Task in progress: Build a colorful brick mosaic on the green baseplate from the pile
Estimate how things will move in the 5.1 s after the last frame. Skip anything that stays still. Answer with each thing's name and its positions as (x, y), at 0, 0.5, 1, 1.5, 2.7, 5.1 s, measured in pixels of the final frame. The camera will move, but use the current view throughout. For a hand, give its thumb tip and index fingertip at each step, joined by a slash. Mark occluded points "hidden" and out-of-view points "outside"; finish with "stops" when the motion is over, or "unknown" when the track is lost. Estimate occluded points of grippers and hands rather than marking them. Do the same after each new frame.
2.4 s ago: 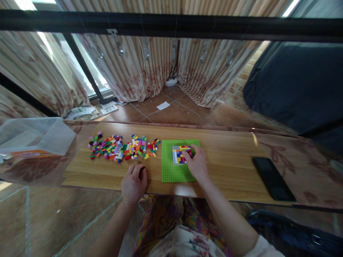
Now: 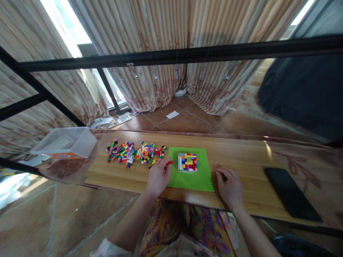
red brick: (169, 163) (184, 160) (184, 161) (183, 162) hidden (182, 157)
left hand: (170, 165)/(173, 162) (183, 161)/(186, 158) (181, 164)/(186, 158) (184, 168)/(185, 162) (183, 163)/(183, 161) unknown

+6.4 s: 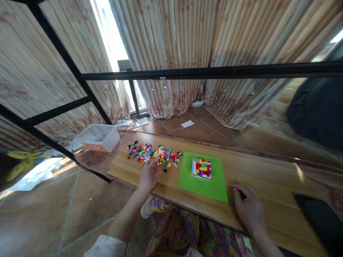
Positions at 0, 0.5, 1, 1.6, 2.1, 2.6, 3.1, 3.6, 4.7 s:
purple brick: hidden hidden (160, 166) (168, 171) (196, 171) stops
left hand: (157, 167)/(160, 162) (162, 164)/(164, 160) (161, 168)/(164, 162) (173, 168)/(175, 166) (199, 171)/(201, 171) (199, 171)/(200, 172) (198, 170)/(200, 171) (200, 169)/(200, 171) (196, 173)/(201, 168)

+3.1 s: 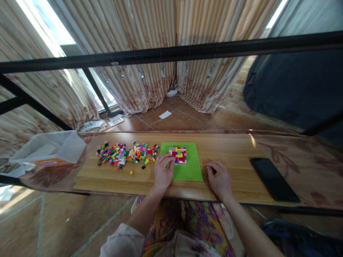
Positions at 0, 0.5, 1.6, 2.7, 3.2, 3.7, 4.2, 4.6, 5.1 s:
left hand: (174, 160)/(176, 160) (175, 159)/(177, 160) (173, 164)/(177, 157) (172, 166)/(176, 159) (172, 168)/(176, 159) (170, 170)/(177, 161) (164, 173)/(167, 158) (167, 173)/(173, 158) (139, 160)/(141, 149)

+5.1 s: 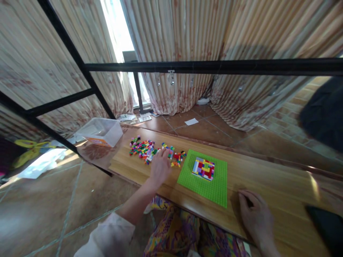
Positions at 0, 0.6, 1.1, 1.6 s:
left hand: (167, 160)/(170, 150) (152, 156)/(160, 149) (153, 155)/(160, 149) (157, 151)/(163, 148)

